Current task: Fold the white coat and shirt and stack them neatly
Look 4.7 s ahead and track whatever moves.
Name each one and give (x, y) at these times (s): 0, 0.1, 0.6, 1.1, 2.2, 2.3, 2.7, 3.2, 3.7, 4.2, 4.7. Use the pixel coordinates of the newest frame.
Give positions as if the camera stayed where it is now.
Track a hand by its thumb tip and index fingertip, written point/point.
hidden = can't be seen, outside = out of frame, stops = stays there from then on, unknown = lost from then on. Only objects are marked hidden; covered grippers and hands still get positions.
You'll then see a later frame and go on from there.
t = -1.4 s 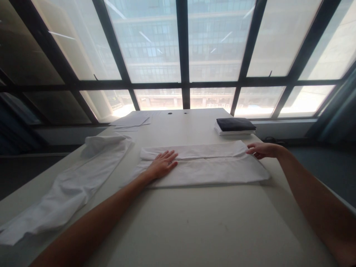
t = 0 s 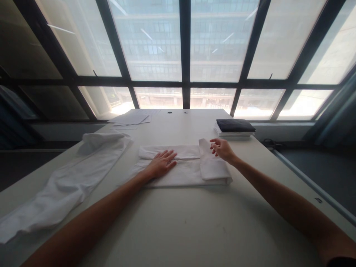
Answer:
white garment with neat folds: (184, 166) (183, 166) (178, 167) stops
left hand: (175, 162)/(176, 154) (176, 161)/(177, 153) (206, 141)/(200, 141) (205, 140)/(203, 141) (227, 168)/(226, 156) (226, 169)/(225, 159) (226, 173)/(223, 159) (227, 196)/(235, 178) (226, 198)/(236, 181) stops
right hand: (211, 145)/(209, 143) (220, 143)/(218, 142) (217, 183)/(213, 165) (214, 172)/(206, 164) (226, 152)/(220, 146) (217, 152)/(212, 146) (210, 148)/(207, 143) (211, 144)/(210, 141) (197, 157)/(191, 150) (195, 148)/(194, 142) (201, 144)/(201, 139)

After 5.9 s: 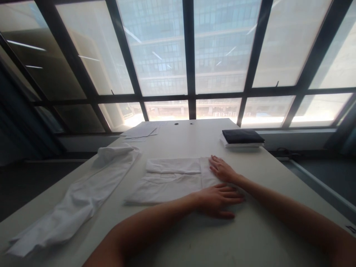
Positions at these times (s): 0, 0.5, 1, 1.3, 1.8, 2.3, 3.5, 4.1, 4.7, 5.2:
left hand: (235, 218)/(246, 201) (234, 204)/(242, 191) (212, 172)/(209, 162) (210, 170)/(205, 160) (205, 168)/(206, 161) (208, 168)/(207, 162) (206, 168)/(205, 160) (183, 181)/(185, 170) (157, 173)/(153, 167) unknown
right hand: (211, 167)/(209, 158) (219, 161)/(218, 155) (213, 169)/(212, 161) (214, 170)/(214, 162) (204, 192)/(203, 175) (210, 168)/(209, 159) (206, 167)/(203, 160) stops

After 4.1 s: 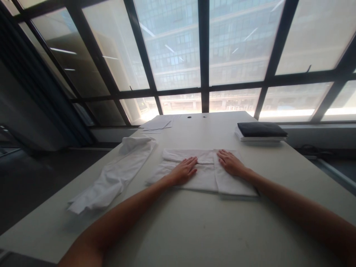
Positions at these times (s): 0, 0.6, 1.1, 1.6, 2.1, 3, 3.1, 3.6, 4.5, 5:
white garment with neat folds: (201, 172) (203, 172) (202, 171) (201, 171) (200, 170) (215, 173) stops
left hand: (196, 170)/(198, 160) (172, 161)/(168, 155) unknown
right hand: (220, 159)/(217, 153) (220, 160)/(217, 154) (220, 159)/(217, 154) (220, 160)/(216, 154) (220, 160)/(216, 154) (220, 159)/(216, 154) (220, 159)/(216, 154) (220, 159)/(216, 152) (206, 149)/(204, 146) (207, 148)/(204, 146)

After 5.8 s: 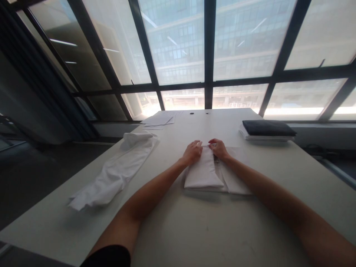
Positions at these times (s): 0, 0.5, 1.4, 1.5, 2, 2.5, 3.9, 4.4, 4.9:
left hand: (202, 149)/(202, 144) (216, 174)/(215, 160) (220, 183)/(222, 167) (215, 166)/(217, 158) (201, 146)/(201, 147) (220, 159)/(219, 149) (222, 187)/(227, 175) (226, 210)/(232, 182) (225, 209)/(237, 188)
right hand: (210, 145)/(208, 143) (210, 146)/(208, 144) (209, 145)/(207, 142) (215, 140)/(212, 138) (220, 137)/(216, 139) (221, 137)/(217, 138) (212, 144)/(208, 141) (201, 157)/(196, 151) (206, 151)/(204, 146)

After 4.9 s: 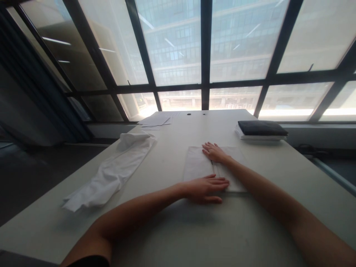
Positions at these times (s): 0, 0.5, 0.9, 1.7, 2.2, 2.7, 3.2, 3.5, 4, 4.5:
white garment with neat folds: (215, 169) (215, 169) (220, 169) (221, 168) (220, 168) (215, 168) (215, 168) (213, 166) (206, 164) (199, 168)
left hand: (222, 206)/(233, 185) (219, 186)/(226, 175) (219, 186)/(227, 178) (220, 186)/(216, 164) (214, 158)/(213, 147) (208, 159)/(208, 148) (216, 158)/(212, 150) (215, 160)/(213, 151) (211, 191)/(215, 173) (192, 159)/(200, 162)
right hand: (203, 151)/(201, 146) (211, 139)/(208, 136) (239, 144)/(237, 142) (243, 161)/(238, 158) (243, 159)/(235, 152) (241, 162)/(233, 153) (238, 159)/(231, 151) (229, 151)/(224, 145) (215, 148)/(213, 141) (192, 151)/(193, 139)

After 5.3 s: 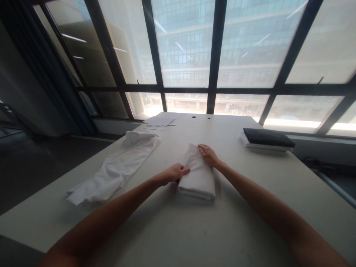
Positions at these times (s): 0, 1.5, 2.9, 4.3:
white garment with neat folds: (197, 174) (202, 170) (207, 167) (204, 165)
left hand: (194, 171)/(186, 177) (192, 167)/(192, 162) (193, 154)/(194, 148) (215, 187)/(214, 188)
right hand: (200, 149)/(197, 145) (229, 181)/(212, 177) (194, 189)/(198, 172) (233, 171)/(233, 174)

